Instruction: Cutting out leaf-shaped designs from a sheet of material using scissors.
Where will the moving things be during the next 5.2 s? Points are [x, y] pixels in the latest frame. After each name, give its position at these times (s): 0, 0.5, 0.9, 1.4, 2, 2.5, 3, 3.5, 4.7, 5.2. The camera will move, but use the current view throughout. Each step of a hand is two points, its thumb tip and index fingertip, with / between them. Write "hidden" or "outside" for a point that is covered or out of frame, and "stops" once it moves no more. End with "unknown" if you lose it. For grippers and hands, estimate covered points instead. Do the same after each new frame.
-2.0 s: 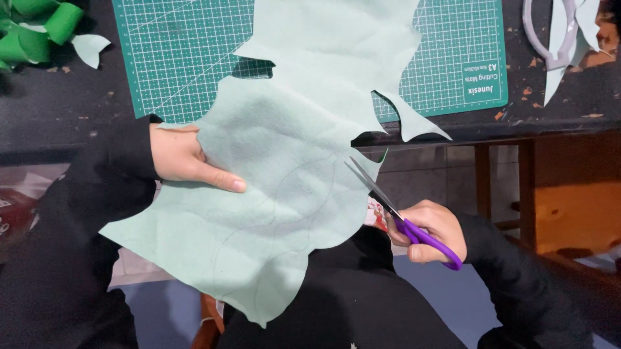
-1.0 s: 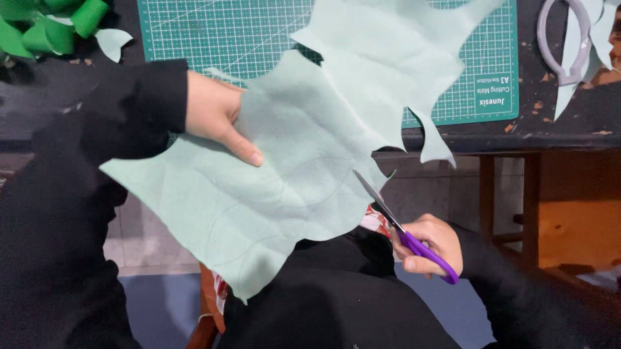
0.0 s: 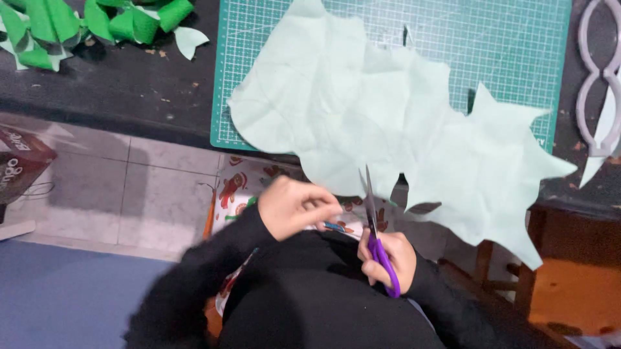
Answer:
pale green fabric sheet: [393, 121] [388, 129] [383, 132] [391, 133] [391, 134] [390, 135] [389, 135] [389, 134] [404, 141] [403, 140]
purple-handled scissors: [376, 238] [382, 242] [389, 243] [386, 242] [386, 242] [385, 243] [384, 243] stops
left hand: [339, 207]/[336, 207] [352, 202]/[358, 207] [353, 209]/[357, 215] [363, 212]/[366, 217] [364, 214]/[365, 219] [363, 215]/[365, 219] [360, 208]/[362, 214] [360, 210]/[364, 214] [375, 220]/[375, 223] [373, 219]/[375, 221]
right hand: [362, 263]/[371, 260] [367, 271]/[386, 260] [389, 280]/[400, 264] [388, 276]/[387, 265] [389, 275]/[389, 264] [382, 274]/[393, 266] [379, 275]/[393, 266] [372, 272]/[380, 262] [376, 272]/[358, 266] [374, 273]/[361, 272]

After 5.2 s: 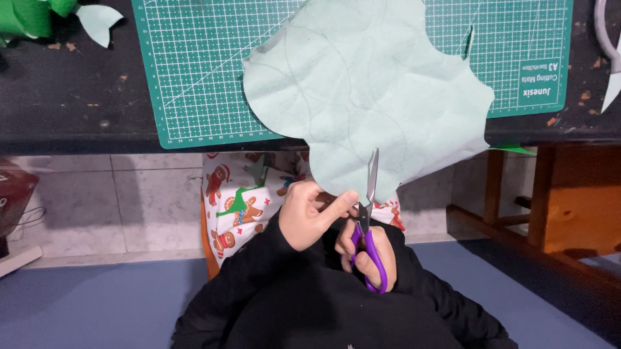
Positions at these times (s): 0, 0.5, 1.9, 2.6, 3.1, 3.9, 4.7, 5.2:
pale green fabric sheet: [374, 97] [375, 100] [365, 102] [363, 105] [367, 109] [369, 111] [374, 119] [372, 123]
left hand: [353, 198]/[356, 197] [353, 189]/[356, 191] [344, 190]/[346, 191] [340, 193]/[342, 197] [339, 191]/[340, 189] [336, 190]/[335, 191] [339, 192]/[320, 205] [334, 186]/[321, 196]
right hand: [362, 260]/[350, 252] [364, 259]/[349, 248] [363, 257]/[356, 247] [361, 256]/[366, 253] [364, 256]/[362, 246] [360, 256]/[369, 251] stops

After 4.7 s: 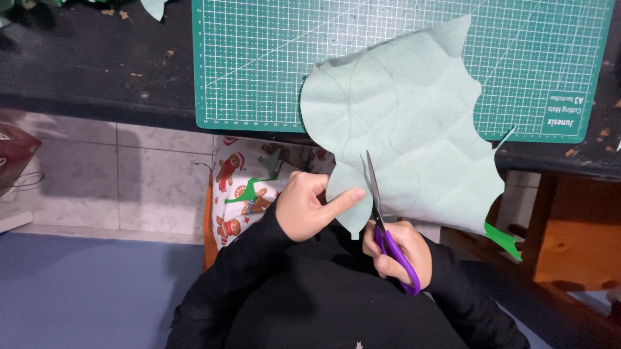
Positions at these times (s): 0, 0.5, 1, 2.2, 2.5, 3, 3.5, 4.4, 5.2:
pale green fabric sheet: [404, 130] [403, 133] [404, 136] [402, 138] [402, 137] [397, 132] [399, 129] [394, 137] [380, 123]
purple-handled scissors: [380, 225] [380, 223] [383, 222] [388, 220] [390, 219] [388, 217] [392, 216] [402, 227] [394, 220]
left hand: [360, 195]/[337, 206] [356, 189]/[340, 197] [356, 192]/[322, 205] [353, 192]/[316, 208] [352, 192]/[320, 208] [346, 186]/[320, 204] [346, 187]/[318, 205] [348, 187]/[344, 185] [338, 185]/[301, 141]
right hand: [376, 261]/[382, 257] [376, 261]/[382, 256] [379, 260]/[390, 253] [388, 260]/[401, 249] [389, 261]/[402, 249] [389, 261]/[404, 245] [392, 256]/[413, 245] [403, 265]/[415, 258] [401, 267]/[406, 246]

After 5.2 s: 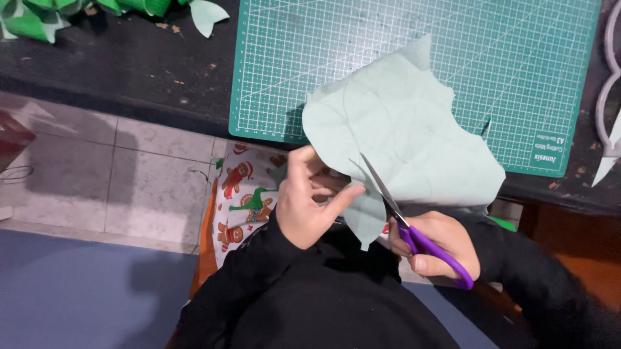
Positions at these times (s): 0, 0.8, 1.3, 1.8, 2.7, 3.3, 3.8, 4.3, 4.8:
pale green fabric sheet: [400, 138] [439, 146] [452, 152] [451, 150] [453, 148] [451, 150] [449, 150] [448, 150] [429, 159]
purple-handled scissors: [406, 226] [414, 227] [421, 229] [419, 231] [420, 226] [421, 225] [422, 224] [421, 222] [406, 228]
left hand: [358, 189]/[328, 149] [373, 203]/[379, 123] [376, 203]/[400, 120] [375, 204]/[399, 120] [377, 203]/[404, 117] [376, 202]/[402, 114] [376, 203]/[404, 117] [375, 201]/[403, 118] [361, 194]/[381, 129]
right hand: [414, 266]/[414, 253] [421, 269]/[423, 252] [424, 271]/[433, 254] [426, 276]/[424, 254] [419, 272]/[439, 252] [420, 272]/[444, 251] [421, 271]/[445, 249] [420, 267]/[450, 249] [405, 268]/[425, 256]

